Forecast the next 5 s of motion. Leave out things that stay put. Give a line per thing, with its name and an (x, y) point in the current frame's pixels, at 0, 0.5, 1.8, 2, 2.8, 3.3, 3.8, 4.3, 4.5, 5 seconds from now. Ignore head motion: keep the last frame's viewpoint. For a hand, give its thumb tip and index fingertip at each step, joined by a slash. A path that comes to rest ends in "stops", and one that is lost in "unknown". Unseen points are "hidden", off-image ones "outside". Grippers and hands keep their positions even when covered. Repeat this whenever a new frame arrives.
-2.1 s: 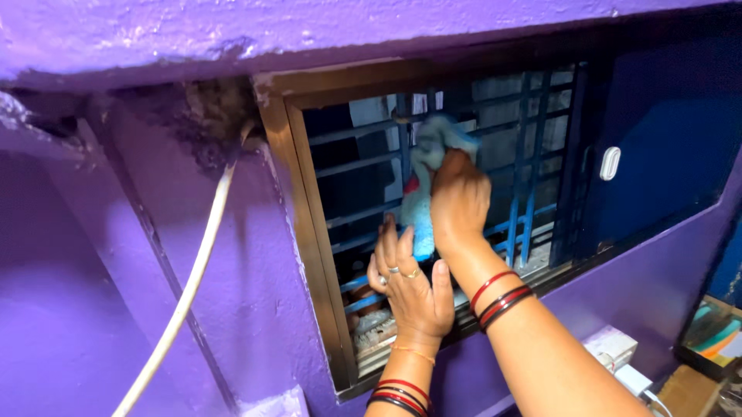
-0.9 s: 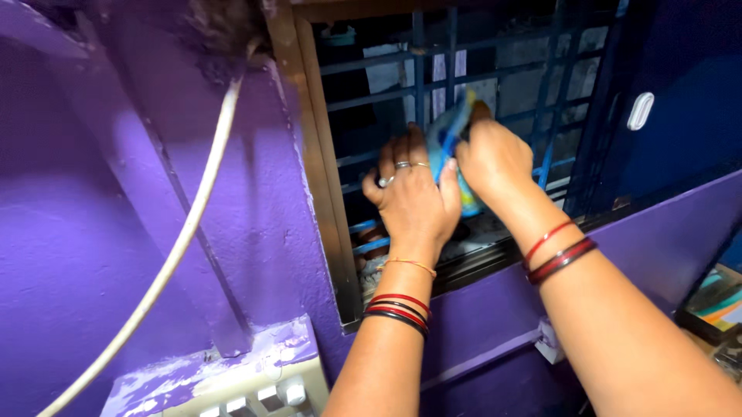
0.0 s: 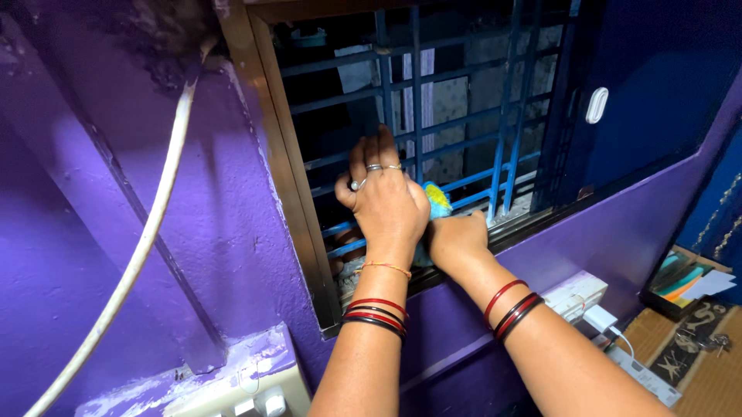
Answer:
blue and yellow cleaning cloth: (436, 202) (428, 215) (433, 230) (432, 206) (433, 161) (441, 214) (435, 174) (390, 86) (387, 59) (379, 79)
left hand: (406, 180)/(381, 127) (404, 172)/(381, 130) (409, 167)/(380, 128) (416, 163)/(383, 128) (429, 166)/(381, 130) (415, 172)/(379, 126) (432, 188)/(398, 148) (393, 124)/(375, 96) (406, 79)/(383, 54) (396, 54)/(379, 32)
right hand: (436, 234)/(437, 241) (421, 192)/(435, 178) (434, 238)/(436, 235) (431, 181)/(439, 168) (410, 190)/(432, 176) (425, 236)/(426, 220) (430, 192)/(427, 165) (424, 146)/(426, 116) (413, 157)/(421, 127) (414, 140)/(422, 134)

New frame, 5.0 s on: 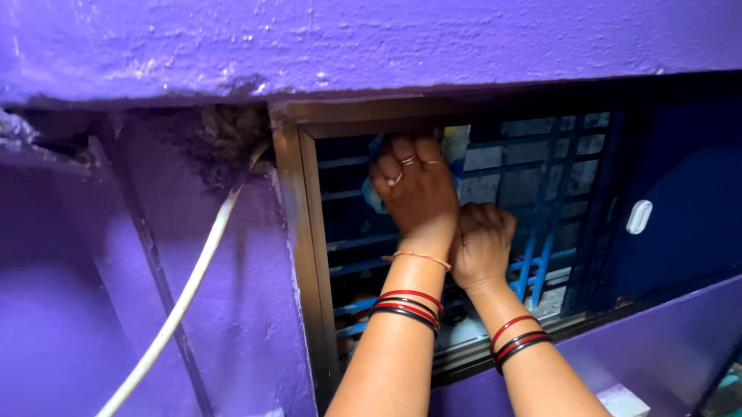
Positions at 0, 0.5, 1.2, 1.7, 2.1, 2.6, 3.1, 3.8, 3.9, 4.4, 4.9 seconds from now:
blue and yellow cleaning cloth: (415, 168) (417, 184) (418, 191) (424, 214) (410, 233) (409, 257) (430, 253) (412, 307) (416, 303) (427, 281) (413, 299)
left hand: (434, 148)/(420, 128) (432, 200)/(427, 187) (429, 203)/(420, 208) (424, 233)/(416, 227) (438, 274)/(432, 257) (422, 282)/(404, 266) (426, 261)/(412, 255) (421, 319)/(423, 300) (417, 316)/(416, 303) (438, 275)/(435, 276) (424, 303)/(417, 293)
right hand: (444, 225)/(453, 219) (449, 216)/(456, 219) (451, 215)/(456, 220) (451, 215)/(456, 217) (455, 213)/(456, 216) stops

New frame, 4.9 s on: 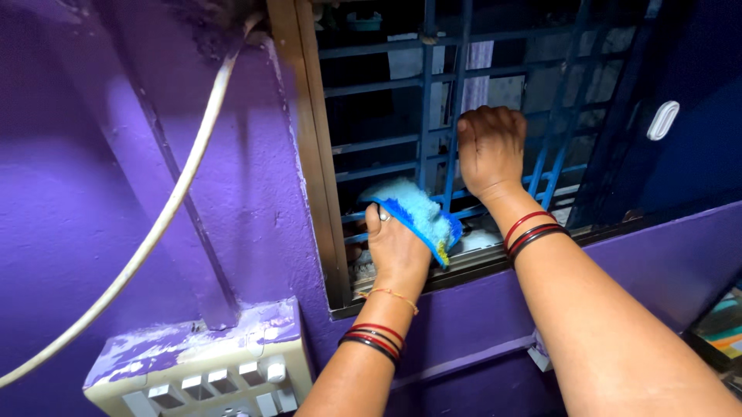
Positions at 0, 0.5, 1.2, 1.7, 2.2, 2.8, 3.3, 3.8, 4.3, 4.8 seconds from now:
blue and yellow cleaning cloth: (414, 213) (411, 221) (407, 220) (398, 220) (372, 201) (389, 212) (381, 211) (371, 209) (394, 220) (373, 205)
left hand: (424, 216)/(417, 208) (425, 233)/(426, 231) (407, 232)/(409, 234) (418, 225)/(416, 227) (377, 230)/(369, 230) (408, 220)/(406, 224) (403, 224)/(400, 225) (369, 233)/(365, 229) (411, 214)/(410, 213) (381, 218)/(379, 219)

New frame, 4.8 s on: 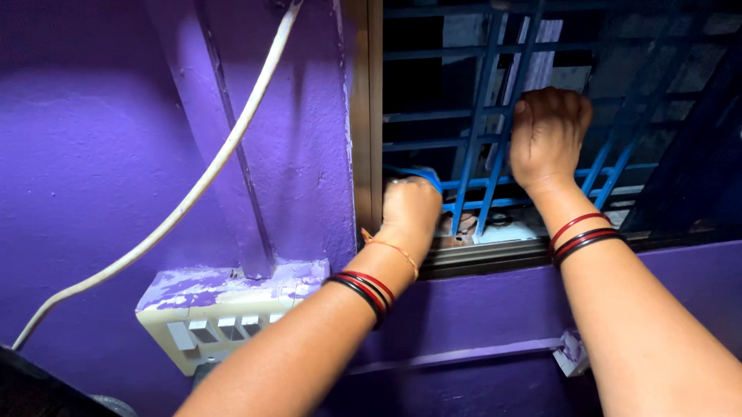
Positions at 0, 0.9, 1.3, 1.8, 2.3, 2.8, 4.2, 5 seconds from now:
blue and yellow cleaning cloth: (415, 180) (420, 195) (468, 191) (455, 167) (433, 140) (415, 117) (410, 148) (433, 145)
left hand: (421, 194)/(419, 195) (442, 197)/(436, 195) (444, 175)/(449, 157) (454, 195)/(452, 155) (468, 184)/(467, 144) (465, 184)/(460, 143) (477, 206)/(462, 159) (474, 209)/(460, 165)
right hand: (521, 106)/(522, 114) (525, 107)/(524, 110) (514, 123)/(531, 98) (472, 173)/(479, 147) (402, 196)/(387, 177) (426, 144)/(427, 108) (423, 182)/(419, 173) (438, 170)/(435, 147)

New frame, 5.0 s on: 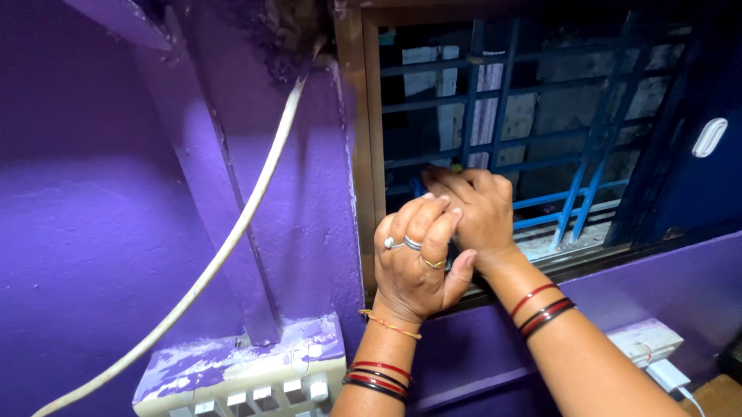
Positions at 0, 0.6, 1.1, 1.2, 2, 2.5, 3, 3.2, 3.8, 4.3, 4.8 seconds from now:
blue and yellow cleaning cloth: (422, 185) (439, 233) (441, 227) (439, 210) (505, 159) (406, 92) (423, 65) (471, 57) (545, 74) (535, 65) (547, 70)
left hand: (475, 248)/(457, 209) (470, 254)/(442, 209) (463, 253)/(439, 208) (461, 247)/(438, 204) (490, 181)/(482, 135) (484, 168)/(468, 121) (480, 125)/(437, 83) (487, 111)/(462, 59) (500, 76)/(469, 42) (480, 90)/(466, 37) (477, 90)/(477, 31)
right hand: (430, 209)/(424, 187) (423, 239)/(426, 223) (396, 263)/(396, 247) (413, 254)/(413, 241) (509, 175)/(505, 135) (408, 149)/(394, 115) (429, 107)/(421, 73) (470, 106)/(472, 72) (575, 66)/(576, 34) (561, 82)/(548, 38) (574, 92)/(563, 39)

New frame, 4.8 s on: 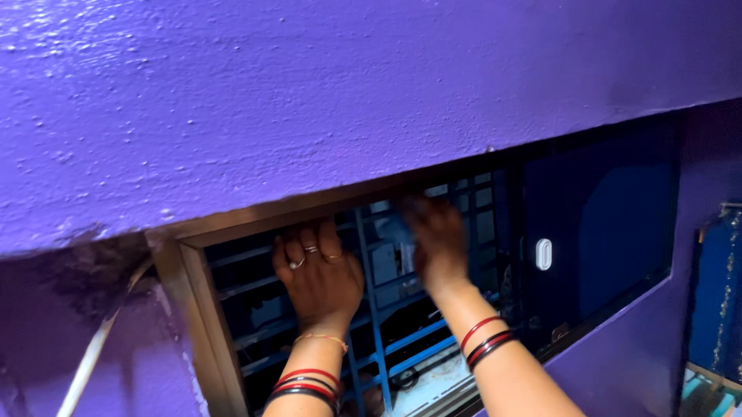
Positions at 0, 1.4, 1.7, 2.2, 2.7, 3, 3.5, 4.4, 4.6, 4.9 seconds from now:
blue and yellow cleaning cloth: (395, 226) (451, 207) (427, 202) (432, 208) (456, 273) (444, 294) (436, 271) (450, 330) (441, 302) (451, 315)
left hand: (343, 250)/(326, 209) (408, 251)/(411, 206) (414, 259)/(408, 204) (405, 248)/(405, 200) (403, 245)/(402, 200) (401, 242)/(401, 194) (404, 245)/(405, 202) (393, 248)/(401, 210) (395, 245)/(401, 213) (398, 242)/(402, 208)
right hand: (423, 238)/(398, 204) (461, 220)/(466, 190) (436, 187)/(458, 179) (445, 197)/(463, 170) (461, 301)/(464, 285) (461, 293)/(466, 279) (441, 273)/(438, 233) (452, 348)/(457, 326) (454, 315)/(458, 289) (462, 328)/(466, 307)

